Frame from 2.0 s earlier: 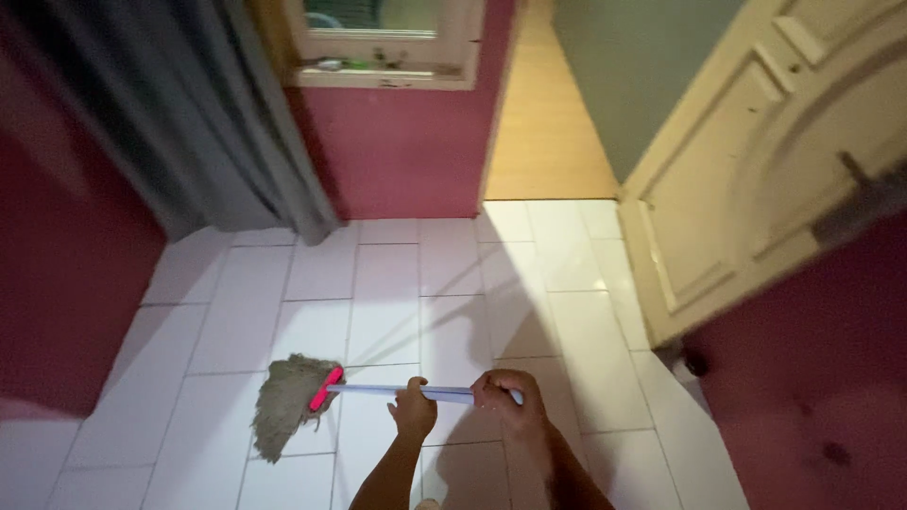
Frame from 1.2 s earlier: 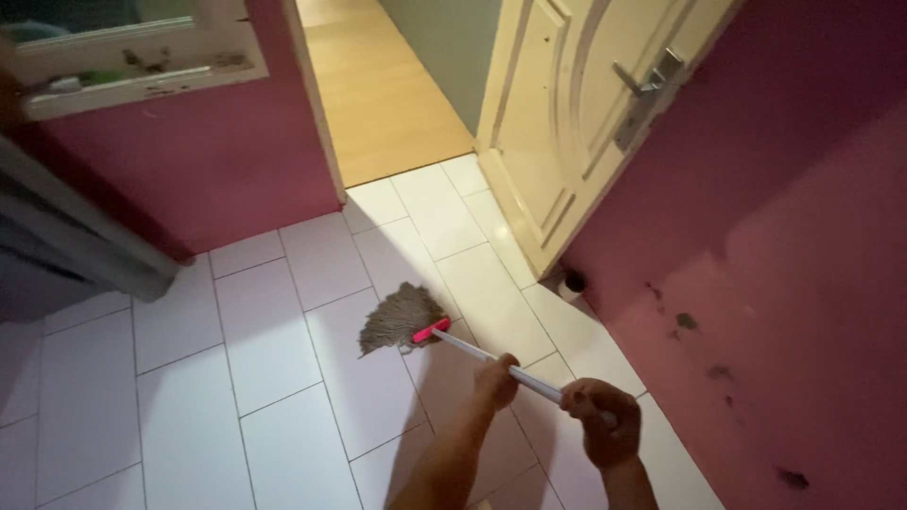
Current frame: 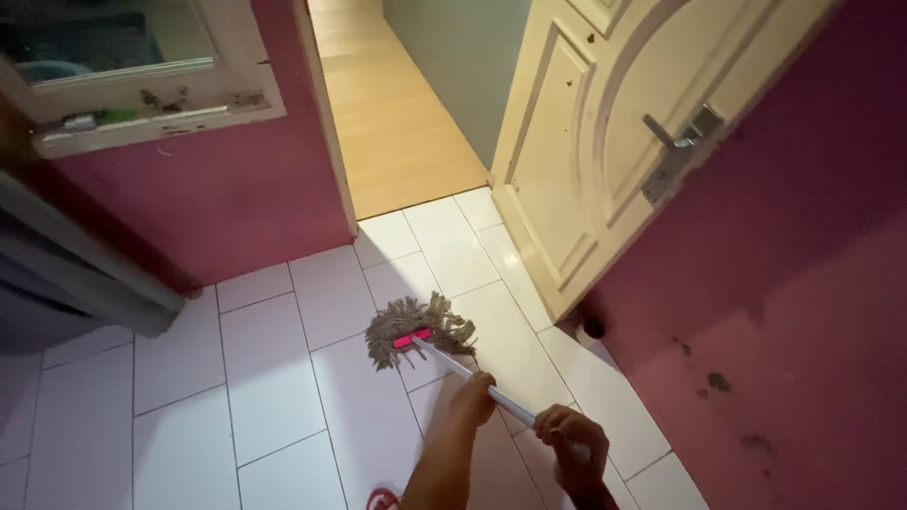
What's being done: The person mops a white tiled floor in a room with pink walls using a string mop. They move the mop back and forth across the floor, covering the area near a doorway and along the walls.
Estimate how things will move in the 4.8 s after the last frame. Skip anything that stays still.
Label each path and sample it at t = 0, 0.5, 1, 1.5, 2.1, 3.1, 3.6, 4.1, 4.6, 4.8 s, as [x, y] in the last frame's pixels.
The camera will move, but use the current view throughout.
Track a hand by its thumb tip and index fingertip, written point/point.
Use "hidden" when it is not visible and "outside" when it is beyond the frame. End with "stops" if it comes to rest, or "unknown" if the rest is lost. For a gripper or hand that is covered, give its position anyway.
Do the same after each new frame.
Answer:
string mop with pink clamp and white handle: [414, 339] [377, 270] [384, 281] [391, 239] [397, 191] [450, 199] [467, 183] [500, 187] [503, 161] [517, 176]
left hand: [490, 395]/[495, 389] [464, 336]/[460, 317] [475, 319]/[461, 325] [442, 286]/[450, 299] [441, 236]/[445, 257] [486, 264]/[481, 251] [507, 270]/[504, 241] [545, 279]/[532, 246] [553, 265]/[541, 232] [560, 272]/[546, 238]
right hand: [549, 431]/[549, 443] [471, 317]/[471, 333] [468, 306]/[465, 321] [453, 288]/[452, 301] [448, 260]/[446, 253] [484, 220]/[495, 231] [507, 230]/[516, 242] [548, 238]/[549, 244] [541, 228]/[542, 236] [566, 232]/[565, 240]

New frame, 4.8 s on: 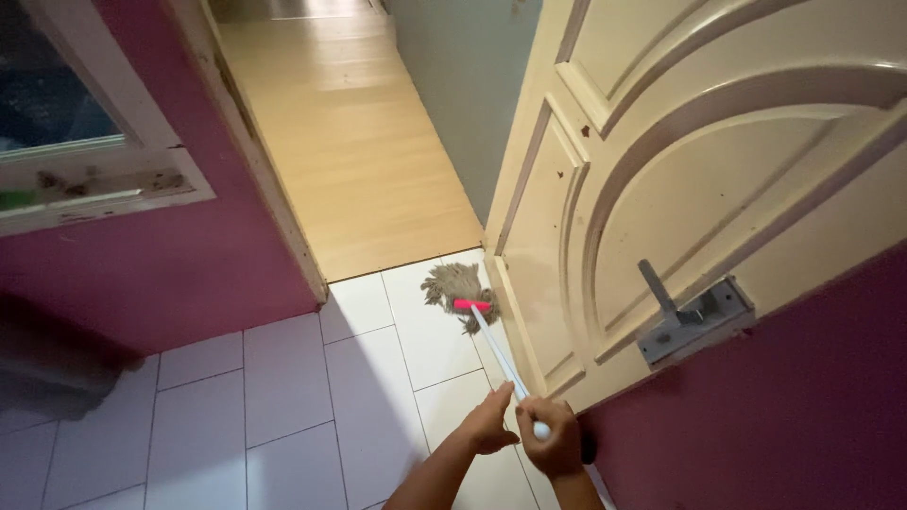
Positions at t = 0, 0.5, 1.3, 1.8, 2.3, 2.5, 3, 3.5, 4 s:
string mop with pink clamp and white handle: [473, 306] [471, 279] [476, 334] [484, 417] outside outside outside outside outside
left hand: [519, 441]/[509, 382] [498, 447]/[493, 404] [525, 479]/[528, 421] outside/[548, 504] outside outside outside outside outside
right hand: [522, 409]/[520, 420] [517, 357]/[515, 359] [537, 467]/[535, 473] outside outside outside outside outside outside

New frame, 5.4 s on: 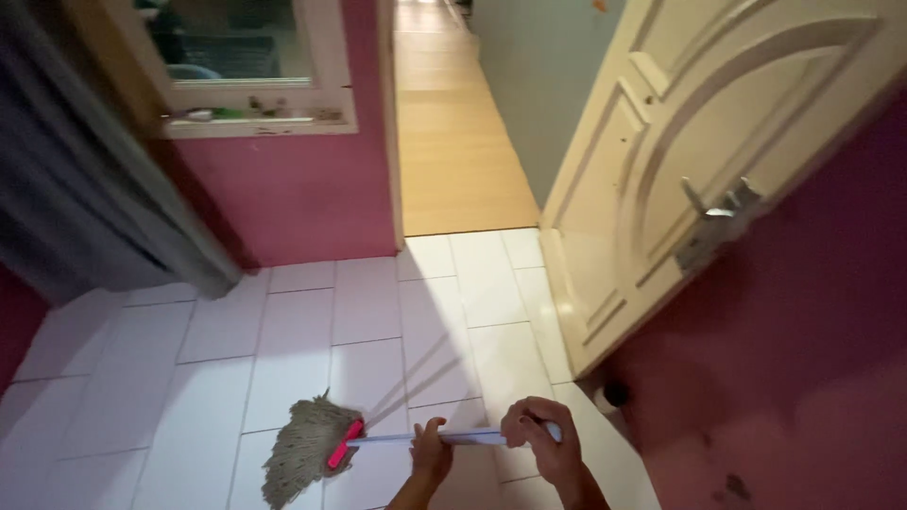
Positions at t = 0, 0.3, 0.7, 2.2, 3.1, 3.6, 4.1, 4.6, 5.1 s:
string mop with pink clamp and white handle: [346, 443] [425, 417] [542, 401] [464, 458] outside outside outside outside outside
left hand: [448, 436]/[445, 421] [515, 440]/[515, 420] [597, 468]/[611, 446] [574, 468]/[568, 463] [367, 481]/[369, 470] outside outside [453, 508]/[442, 490] outside/[566, 500]
right hand: [514, 416]/[520, 444] [629, 436]/[619, 464] [757, 501]/outside [718, 439]/[728, 468] [418, 443]/[436, 455] outside outside outside outside

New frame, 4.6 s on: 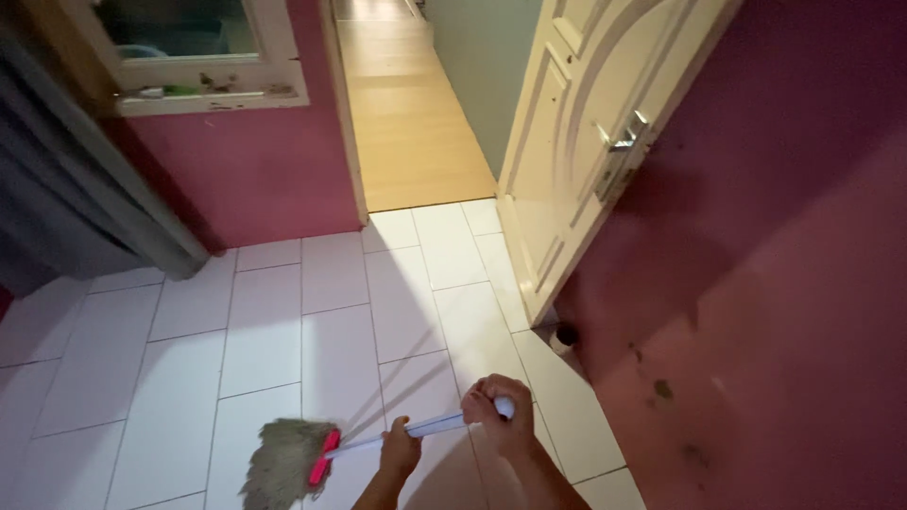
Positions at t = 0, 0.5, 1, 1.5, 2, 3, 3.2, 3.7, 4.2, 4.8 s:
string mop with pink clamp and white handle: [326, 456] [448, 407] [554, 375] [595, 415] [495, 426] [307, 478] [264, 495] outside outside outside
left hand: [419, 429]/[409, 417] [516, 432]/[517, 413] [594, 452]/[602, 424] [657, 490]/[650, 482] [599, 464]/[594, 457] [416, 444]/[429, 441] [384, 447]/[391, 439] [287, 498]/[288, 470] outside [414, 500]/[408, 502]
right hand: [470, 388]/[488, 416] [628, 421]/[639, 440] [712, 480]/outside [772, 493]/outside [747, 439]/[752, 463] [486, 392]/[503, 414] [436, 384]/[450, 410] [316, 447]/[312, 456] [303, 492]/outside [482, 509]/outside

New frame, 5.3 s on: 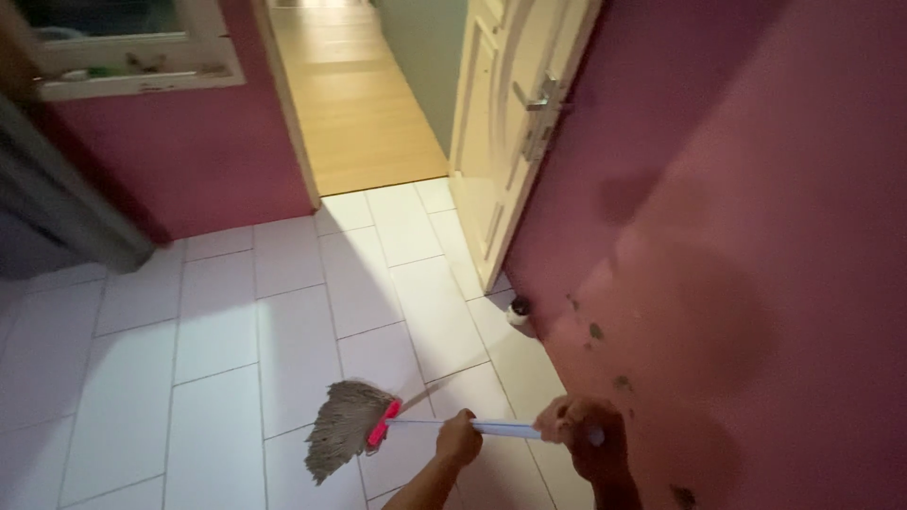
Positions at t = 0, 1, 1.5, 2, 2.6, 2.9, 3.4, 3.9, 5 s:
string mop with pink clamp and white handle: [385, 422] [570, 351] [564, 334] [565, 344] [527, 417] [463, 427] [352, 448] [214, 485] outside
left hand: [472, 429]/[475, 425] [605, 435]/[616, 428] [622, 439]/[627, 425] [620, 451]/[615, 427] [642, 506]/[634, 495] [584, 489]/[576, 478] [490, 465]/[485, 462] [362, 466]/[355, 464] outside
right hand: [550, 418]/[564, 440] [703, 479]/[705, 494] [718, 472]/[709, 489] [687, 468]/[690, 494] outside outside [596, 466]/[607, 481] [389, 470]/[398, 491] outside

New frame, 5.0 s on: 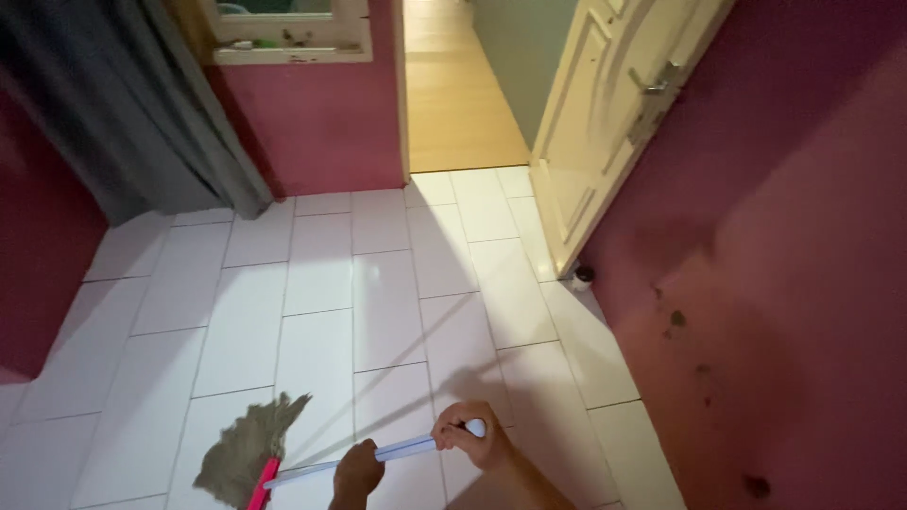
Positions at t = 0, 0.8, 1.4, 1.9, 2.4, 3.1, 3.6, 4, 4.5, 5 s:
string mop with pink clamp and white handle: [265, 484] [480, 430] [613, 408] [629, 376] [650, 333] [671, 361] [669, 348] [678, 405] [590, 427] [447, 399]
left hand: [376, 456]/[376, 457] [560, 452]/[567, 437] [642, 472]/[666, 453] [640, 450]/[644, 419] [684, 446]/[687, 421] [728, 481]/[726, 424] [722, 478]/[721, 427] outside/[749, 491] outside [559, 464]/[557, 451]
right hand: [438, 428]/[442, 443] [716, 447]/[728, 480] outside [721, 473]/[728, 496] [725, 435]/[737, 459] [798, 454]/[806, 478] [781, 451]/[786, 475] outside outside [709, 508]/outside

